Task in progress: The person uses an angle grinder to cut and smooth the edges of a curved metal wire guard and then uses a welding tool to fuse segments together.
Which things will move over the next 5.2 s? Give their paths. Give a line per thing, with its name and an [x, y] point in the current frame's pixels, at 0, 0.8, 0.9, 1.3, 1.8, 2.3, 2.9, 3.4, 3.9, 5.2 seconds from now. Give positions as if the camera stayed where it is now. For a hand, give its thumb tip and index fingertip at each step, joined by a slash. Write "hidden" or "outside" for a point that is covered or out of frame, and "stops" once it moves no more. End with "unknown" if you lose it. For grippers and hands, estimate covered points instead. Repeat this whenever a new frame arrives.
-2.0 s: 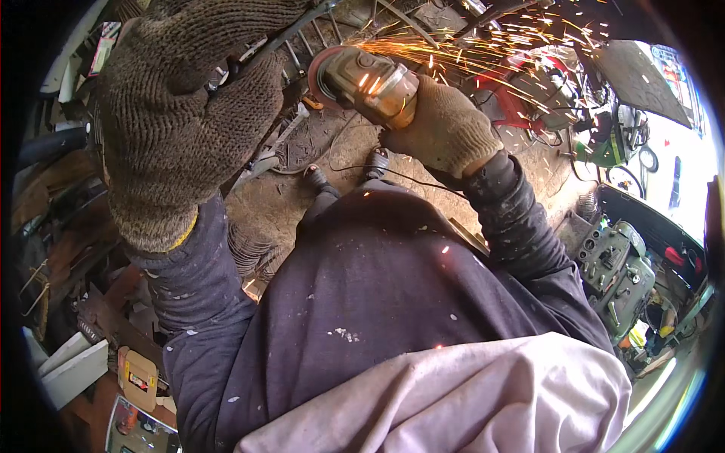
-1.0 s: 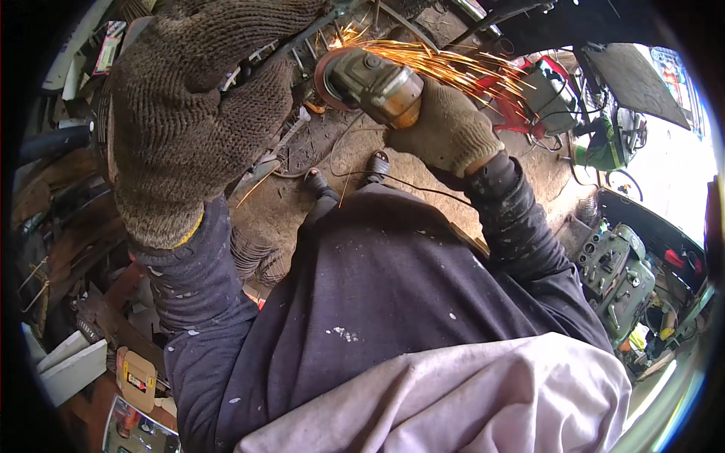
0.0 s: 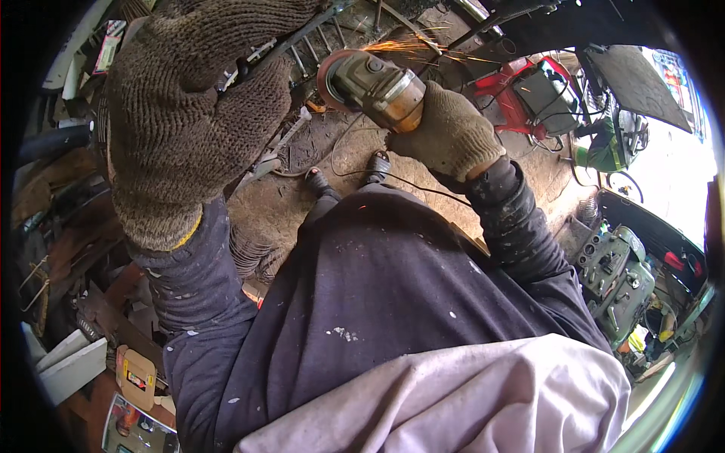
orange angle grinder: [398, 101] [395, 99] [393, 99] [391, 103] [387, 104] [384, 102] [396, 99] [390, 97] [395, 95] [413, 135]
left hand: [274, 59]/[296, 8] [268, 74]/[279, 24] [264, 64]/[280, 18] [268, 67]/[290, 14] [263, 76]/[274, 21] [266, 78]/[282, 21] [267, 64]/[284, 12] [271, 75]/[291, 19] [276, 67]/[292, 13] [239, 77]/[241, 28]
right hand: [389, 137]/[411, 99] [389, 137]/[415, 100] [389, 134]/[414, 99] [388, 140]/[398, 100] [385, 140]/[407, 101] [384, 143]/[402, 102] [391, 135]/[408, 94] [384, 138]/[403, 101] [391, 131]/[413, 96] [405, 170]/[415, 135]

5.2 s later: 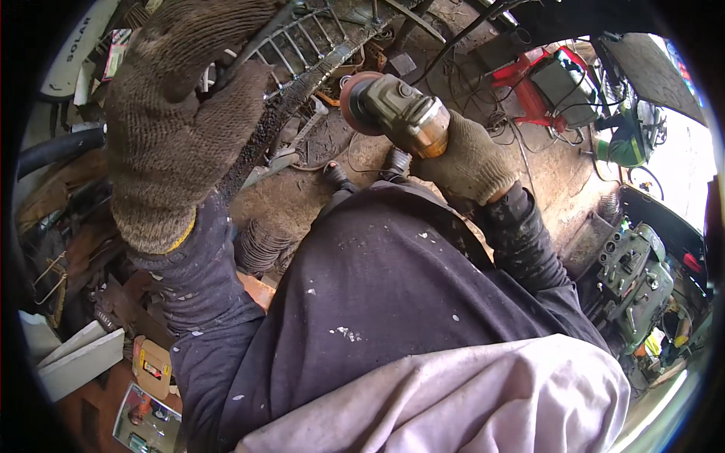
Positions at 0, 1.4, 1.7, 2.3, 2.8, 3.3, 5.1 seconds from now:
orange angle grinder: [421, 127] [426, 149] [425, 147] [414, 145] stops
curved metal wire guard: [297, 45] [256, 78] [274, 69] [309, 63] [343, 58] [367, 59] [426, 63]
left hand: [234, 76]/[231, 31] [137, 90]/[144, 57] [158, 77]/[162, 23] [227, 69]/[244, 19] [238, 61]/[242, 18] [275, 67]/[289, 13] [397, 140]/[376, 104]
right hand: [413, 162]/[425, 127] [410, 181]/[413, 136] [412, 180]/[417, 134] [404, 182]/[412, 132] [421, 182]/[420, 134] [419, 179]/[425, 143] [425, 175]/[428, 146]

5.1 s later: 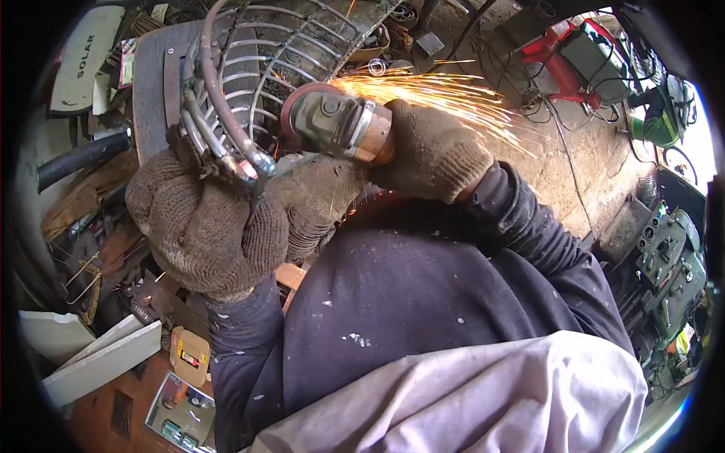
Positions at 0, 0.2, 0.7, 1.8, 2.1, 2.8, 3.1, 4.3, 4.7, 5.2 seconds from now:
orange angle grinder: [369, 133] [371, 131] [372, 136] [379, 136] [379, 138] [372, 140] [374, 138] [395, 138] [396, 131] [375, 130]
curved metal wire guard: [270, 70] [265, 75] [265, 76] [271, 80] [271, 80] [251, 97] [246, 105] [254, 96] [243, 97] [238, 92]
left hand: [249, 167]/[220, 141] [257, 174]/[227, 144] [249, 173]/[222, 140] [253, 173]/[226, 143] [252, 164]/[221, 140] [214, 168]/[194, 161] [209, 179]/[201, 165] [200, 165]/[205, 174] [218, 159]/[196, 160] [232, 158]/[214, 169]
right hand: [379, 169]/[386, 134] [383, 163]/[389, 132] [383, 170]/[383, 133] [385, 171]/[388, 129] [385, 174]/[395, 131] [382, 184]/[391, 132] [378, 176]/[380, 136] [397, 184]/[403, 133] [397, 177]/[403, 129] [385, 173]/[397, 130]

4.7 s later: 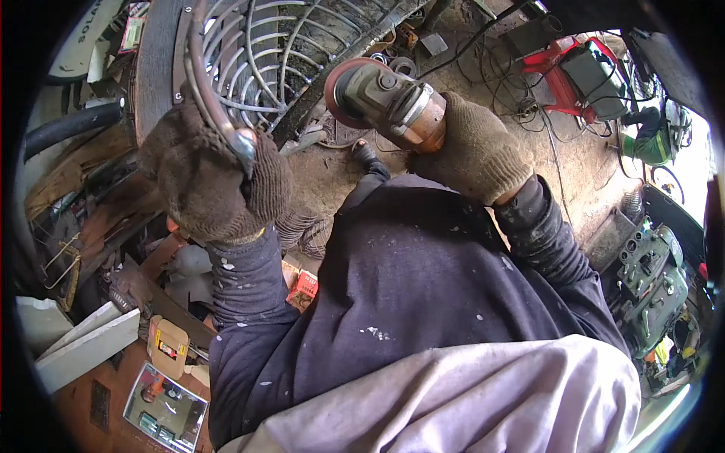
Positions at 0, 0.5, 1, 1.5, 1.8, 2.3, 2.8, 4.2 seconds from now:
orange angle grinder: [418, 117] [396, 113] [401, 100] [401, 110] [412, 108] [395, 102] [394, 103] [385, 102]
left hand: [238, 119]/[211, 118] [251, 121]/[227, 132] [245, 116]/[224, 120] [236, 104]/[226, 113] [234, 102]/[225, 109] [231, 106]/[214, 105] [257, 115]/[228, 117] [258, 132]/[234, 129]
right hand: [415, 163]/[423, 116] [404, 157]/[416, 116] [404, 140]/[412, 96] [403, 150]/[416, 110] [409, 157]/[426, 115] [401, 148]/[415, 106] [404, 148]/[413, 108] [394, 148]/[401, 102]

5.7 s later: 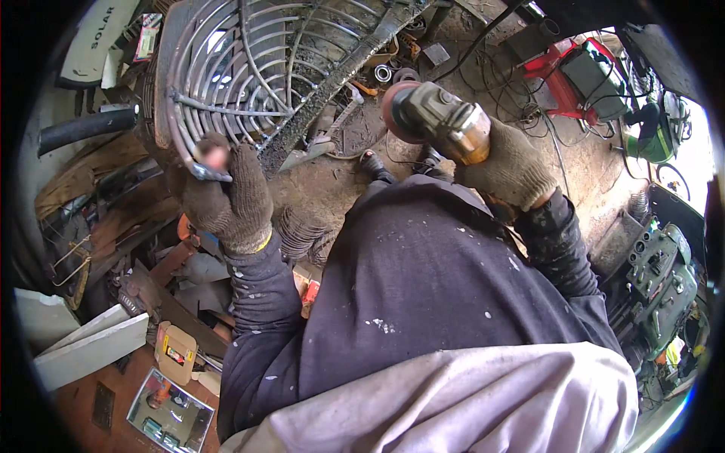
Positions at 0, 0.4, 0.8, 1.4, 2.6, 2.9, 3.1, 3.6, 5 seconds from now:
orange angle grinder: [463, 134] [496, 136] [511, 130] [532, 120] outside outside [184, 64] [176, 206] [181, 176]
curved metal wire guard: [266, 66] [260, 65] [263, 59] [268, 47] stops
left hand: [240, 151]/[220, 149] [217, 126]/[189, 122] [212, 93]/[173, 85] [197, 104]/[156, 102] [515, 138]/[496, 92] [502, 128]/[479, 82] [356, 166]/[319, 137] [248, 223]/[236, 232] [240, 185]/[223, 211]
right hand: [461, 176]/[461, 133] [479, 170]/[485, 132] [497, 161]/[501, 125] [513, 146]/[514, 112] outside outside [191, 13]/[207, 1] [432, 82]/[408, 52] [464, 77]/[453, 64]

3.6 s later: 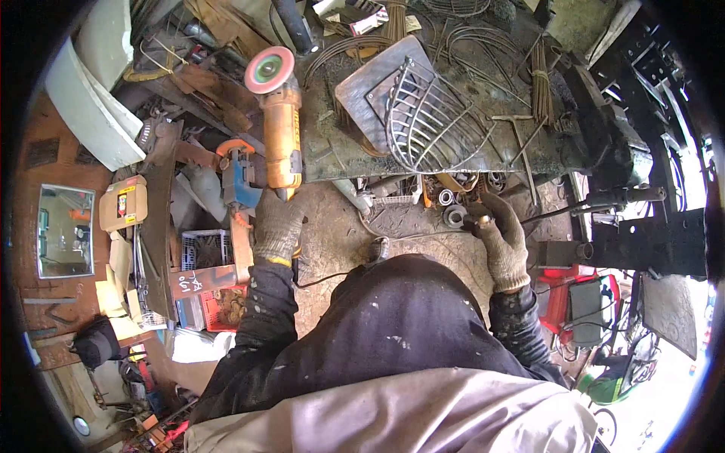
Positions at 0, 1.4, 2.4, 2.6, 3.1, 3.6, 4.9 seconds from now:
orange angle grinder: [281, 130] [297, 122] [323, 116] [323, 116] [323, 116] [323, 116] hidden
curved metal wire guard: [433, 122] [433, 122] [433, 122] [433, 122] [454, 106] [430, 85] [458, 109]
left hand: [302, 192]/[285, 189] [319, 169]/[287, 170] [351, 129]/[334, 109] [408, 98]/[393, 72] [418, 81]/[408, 40] [328, 59]/[357, 30] [408, 71]/[428, 38]
right hand: [483, 216]/[483, 194] [497, 238]/[497, 227] [484, 242]/[491, 233] [476, 244]/[486, 234] [498, 245]/[504, 236] [493, 238]/[498, 229] [491, 249]/[498, 241]

